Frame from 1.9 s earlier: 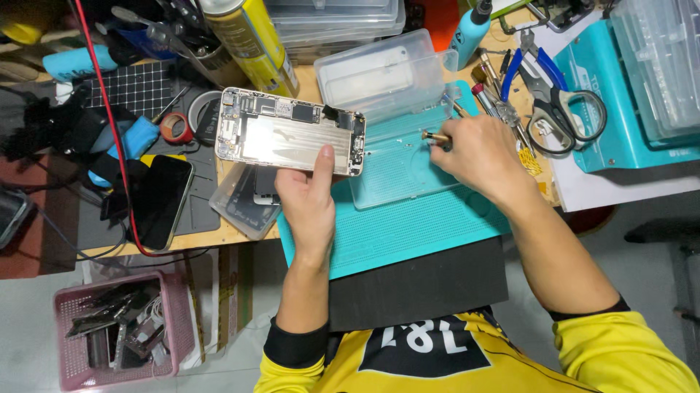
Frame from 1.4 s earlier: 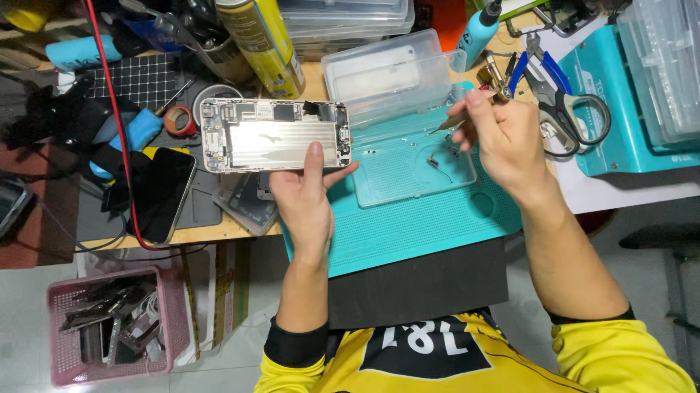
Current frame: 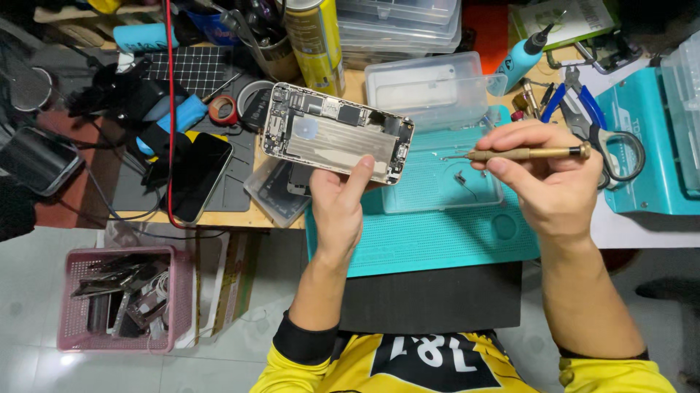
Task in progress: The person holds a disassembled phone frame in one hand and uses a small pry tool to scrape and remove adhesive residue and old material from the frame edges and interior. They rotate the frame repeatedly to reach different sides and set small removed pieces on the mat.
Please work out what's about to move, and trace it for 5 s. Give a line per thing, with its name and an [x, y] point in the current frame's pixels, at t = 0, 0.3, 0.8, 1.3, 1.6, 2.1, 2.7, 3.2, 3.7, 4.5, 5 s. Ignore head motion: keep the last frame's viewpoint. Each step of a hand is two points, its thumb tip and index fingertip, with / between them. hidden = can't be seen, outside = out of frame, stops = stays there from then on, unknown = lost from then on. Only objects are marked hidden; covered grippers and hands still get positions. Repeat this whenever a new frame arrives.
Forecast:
disassembled gold phone frame: [338, 133] [343, 133] [351, 133] [321, 133] [308, 139] [304, 137] [363, 132] [380, 127] [379, 126] [370, 121] [373, 125]
small gold precision screwdriver: [518, 154] [520, 156] [512, 161] [463, 148] [451, 148] [437, 143] [488, 167] [498, 173] [496, 172] stops
left hand: [367, 159]/[368, 146] [373, 162]/[377, 154] [382, 163]/[386, 154] [352, 154]/[349, 137] [338, 158]/[334, 139] [333, 160]/[304, 138] [377, 156]/[356, 124] [391, 151]/[371, 118] [390, 150]/[372, 119] [411, 171]/[370, 124] [408, 166]/[377, 125]
right hand: [490, 161]/[500, 151] [492, 164]/[502, 155] [486, 169]/[493, 160] [449, 157]/[455, 159] [434, 157]/[445, 152] [424, 152]/[425, 146] [469, 175]/[474, 165] [475, 182]/[482, 168] [475, 183]/[482, 169] [467, 180]/[476, 164] [466, 179]/[477, 164]

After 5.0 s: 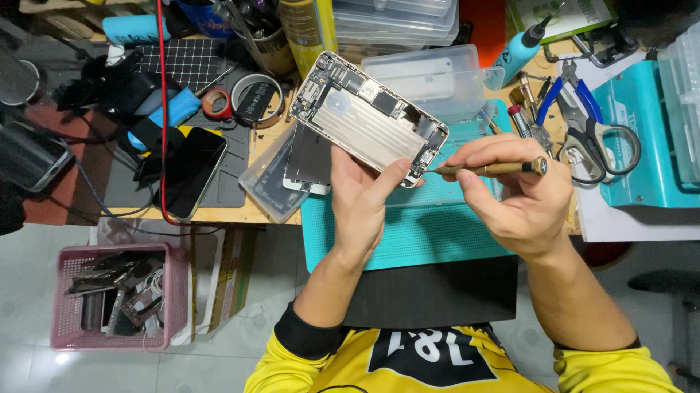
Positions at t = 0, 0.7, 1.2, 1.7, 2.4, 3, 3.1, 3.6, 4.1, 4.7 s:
small gold precision screwdriver: [489, 169] [484, 168] [484, 170] [497, 170] [487, 168] [478, 167] [477, 167] [477, 167] [486, 155] [490, 157]
right hand: [463, 173]/[475, 158] [460, 173]/[471, 158] [458, 173]/[469, 159] [468, 172]/[484, 156] [460, 170]/[474, 155] [451, 172]/[465, 156] [450, 173]/[461, 156] [452, 173]/[463, 158] [464, 164]/[479, 144] [469, 163]/[481, 145]

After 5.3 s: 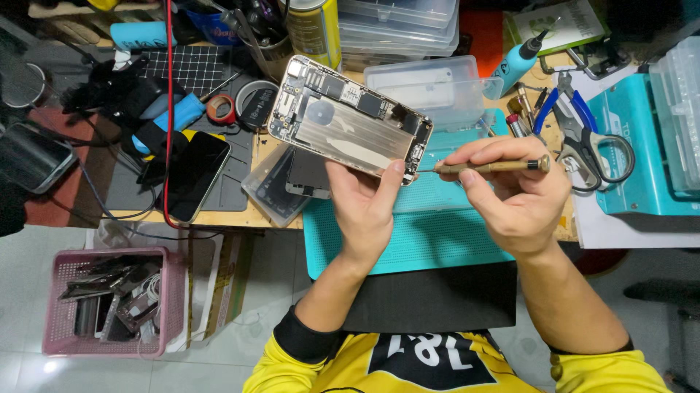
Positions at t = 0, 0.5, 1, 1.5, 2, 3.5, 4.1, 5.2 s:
disassembled gold phone frame: [350, 120] [350, 124] [349, 125] [354, 123] [366, 119] [373, 137] [362, 137] [369, 141]
small gold precision screwdriver: [489, 167] [484, 168] [482, 172] [465, 188] [446, 177] [498, 156] [493, 157] [479, 154]
left hand: [398, 165]/[362, 131] [399, 171]/[370, 155] [400, 173]/[371, 156] [397, 166]/[374, 152] [399, 157]/[378, 140] [421, 149]/[425, 141] [412, 152]/[418, 141] [411, 156]/[416, 146]
right hand: [464, 173]/[481, 157] [457, 175]/[474, 160] [455, 177]/[469, 160] [439, 185]/[461, 155] [426, 176]/[444, 152] [486, 157]/[518, 128] [483, 159]/[515, 127] [457, 160]/[486, 125]

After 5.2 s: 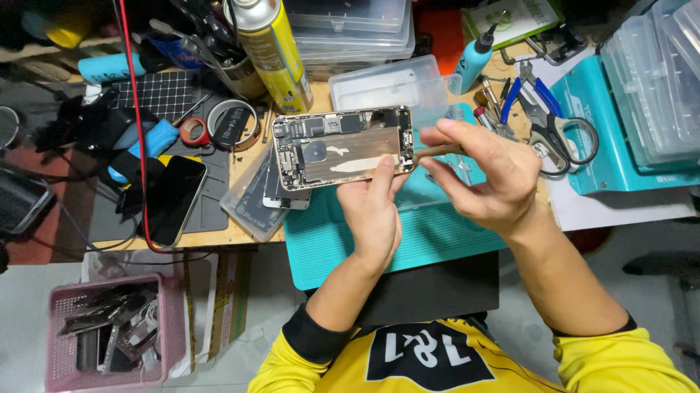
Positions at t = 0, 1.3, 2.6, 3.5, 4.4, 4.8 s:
disassembled gold phone frame: [343, 147] [343, 148] [341, 150] [337, 142] [362, 153] [369, 142]
small gold precision screwdriver: [445, 150] [437, 145] [437, 142] [479, 145] [482, 122] [459, 144]
left hand: [386, 158]/[390, 148] [383, 157]/[382, 144] [381, 159]/[383, 145] [379, 152]/[385, 133] [390, 184]/[392, 160] [393, 146]/[387, 142]
right hand: [427, 157]/[445, 121] [421, 147]/[435, 120] [421, 158]/[437, 116] [464, 149]/[486, 122] [457, 124]/[479, 112] [453, 145]/[481, 143]

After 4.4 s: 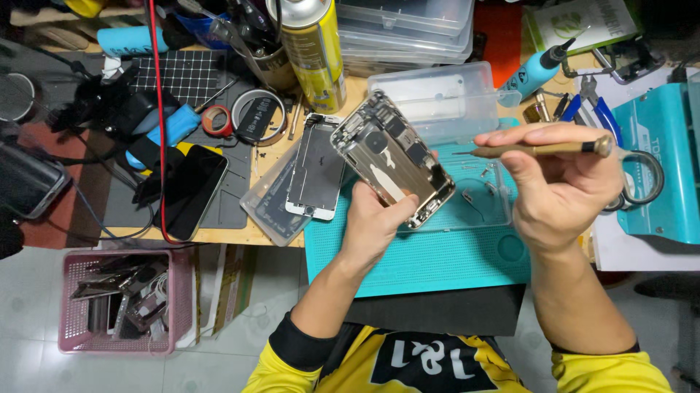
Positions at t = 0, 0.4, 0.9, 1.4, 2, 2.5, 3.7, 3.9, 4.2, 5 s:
disassembled gold phone frame: [393, 159] [401, 148] [394, 114] [349, 133] [335, 135] [364, 138] [410, 127] [417, 127] [420, 123] [424, 131]
small gold precision screwdriver: [536, 148] [505, 168] [495, 162] [442, 147] [422, 153] [456, 161] [488, 163] [484, 157] [482, 157] [486, 166]
left hand: [419, 196]/[424, 170] [427, 156]/[420, 148] [420, 127]/[409, 118] [374, 129]/[366, 117] [356, 132]/[350, 125] [391, 137]/[384, 127] [428, 135]/[420, 124] [435, 136]/[425, 125] [439, 134]/[429, 121] [439, 138]/[431, 124]
right hand: [507, 145]/[535, 137] [498, 167]/[531, 171] [484, 168]/[517, 170] [435, 154]/[438, 133] [400, 145]/[396, 129] [432, 146]/[432, 131] [462, 147]/[473, 129] [470, 147]/[477, 137] [468, 151]/[465, 141] [462, 155]/[477, 142]

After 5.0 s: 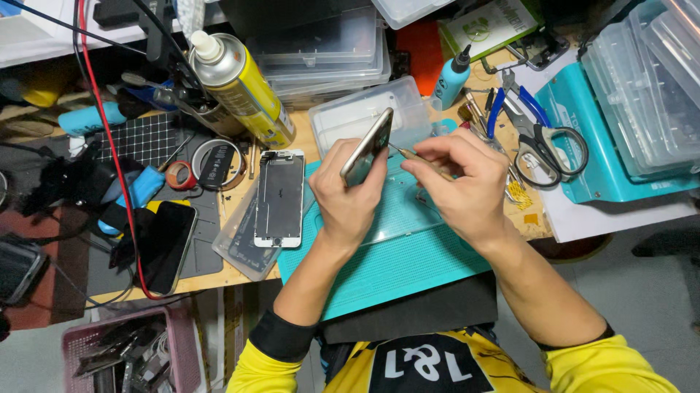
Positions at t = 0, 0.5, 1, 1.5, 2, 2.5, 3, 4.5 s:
disassembled gold phone frame: [369, 147] [362, 145] [371, 145] [364, 156] [356, 174] [358, 189] [362, 188] [363, 179]
small gold precision screwdriver: [432, 167] [429, 164] [430, 165] [512, 167] [475, 153] [459, 152] [478, 149] [459, 141]
left hand: [384, 151]/[374, 140] [378, 150]/[368, 141] [382, 149]/[373, 140] [379, 146]/[356, 122] [352, 168]/[338, 123] [358, 180]/[366, 151] [376, 195]/[372, 176] [376, 188]/[370, 182]
right hand: [408, 162]/[419, 148] [406, 160]/[406, 147] [406, 157]/[409, 147] [521, 155]/[502, 135] [462, 161]/[459, 150] [449, 161]/[450, 153] [464, 158]/[466, 143] [446, 154]/[454, 133]

